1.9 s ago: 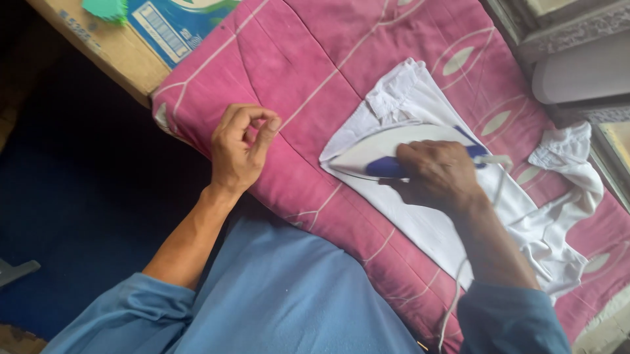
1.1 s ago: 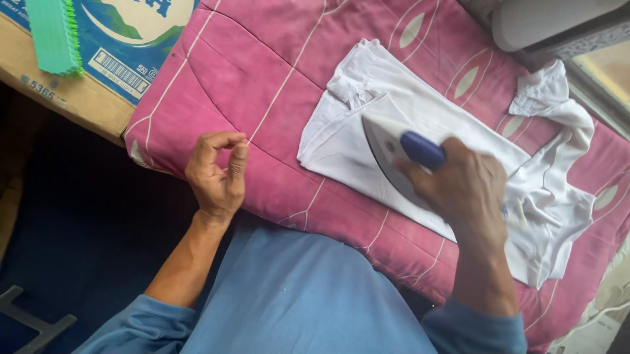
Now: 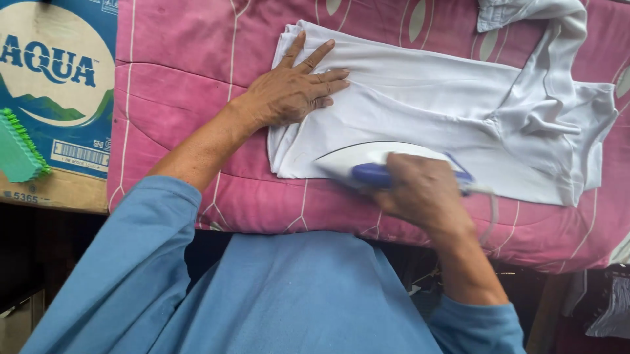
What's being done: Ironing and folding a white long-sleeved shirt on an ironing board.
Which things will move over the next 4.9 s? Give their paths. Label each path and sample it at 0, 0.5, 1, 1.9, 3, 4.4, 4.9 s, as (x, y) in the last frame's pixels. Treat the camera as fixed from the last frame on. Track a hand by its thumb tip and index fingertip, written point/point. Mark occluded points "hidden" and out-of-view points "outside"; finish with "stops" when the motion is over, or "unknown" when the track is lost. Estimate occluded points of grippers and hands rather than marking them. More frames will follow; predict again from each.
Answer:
white and blue clothes iron: (394, 167) (427, 147) (436, 160) (519, 172) (402, 153) (330, 151) (536, 189)
left hand: (333, 105)/(347, 82) (330, 106)/(345, 79) (326, 103)/(342, 80) (330, 97)/(346, 74) (323, 93)/(340, 72) (314, 85)/(335, 68) (327, 91)/(345, 64)
right hand: (361, 185)/(393, 182) (400, 135)/(437, 142) (413, 146)/(447, 158) (490, 166)/(532, 174) (374, 162)/(413, 158) (310, 167)/(332, 155) (518, 170)/(547, 180)

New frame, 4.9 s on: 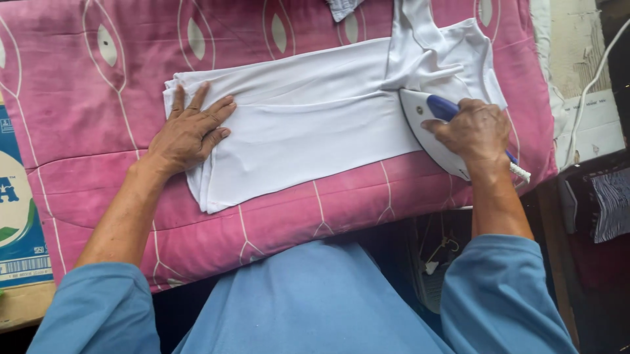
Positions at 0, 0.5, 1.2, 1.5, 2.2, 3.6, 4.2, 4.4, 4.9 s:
white and blue clothes iron: (450, 133) (505, 147) (467, 151) (399, 139) (487, 148) (503, 143) outside outside outside
white long-sleeved shirt: (345, 113) (345, 113) (345, 113) (345, 113) (345, 113) (345, 113) (345, 113) (345, 113) (371, 123)
left hand: (228, 131)/(234, 104) (294, 155)/(278, 113) (280, 144)/(258, 104) (276, 145)/(255, 102) (265, 139)/(247, 99) (235, 127)/(231, 96) (343, 50)/(331, 12) (361, 24)/outside outside
right hand: (425, 124)/(456, 120) (469, 139)/(500, 141) (423, 153)/(449, 150) (368, 142)/(389, 133) (454, 136)/(484, 135) (457, 136)/(486, 142) (624, 63)/outside outside (603, 31)/outside

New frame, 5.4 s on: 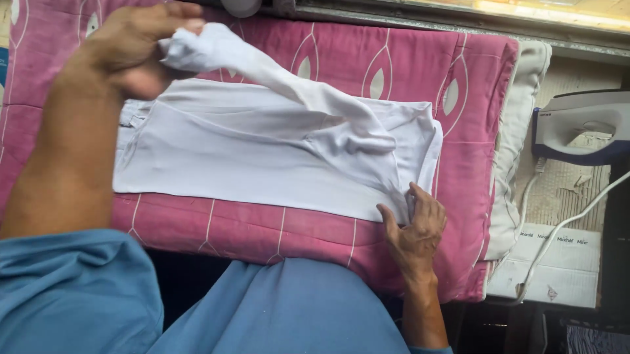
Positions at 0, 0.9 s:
right hand: (378, 208)/(412, 186) (393, 199)/(391, 188)

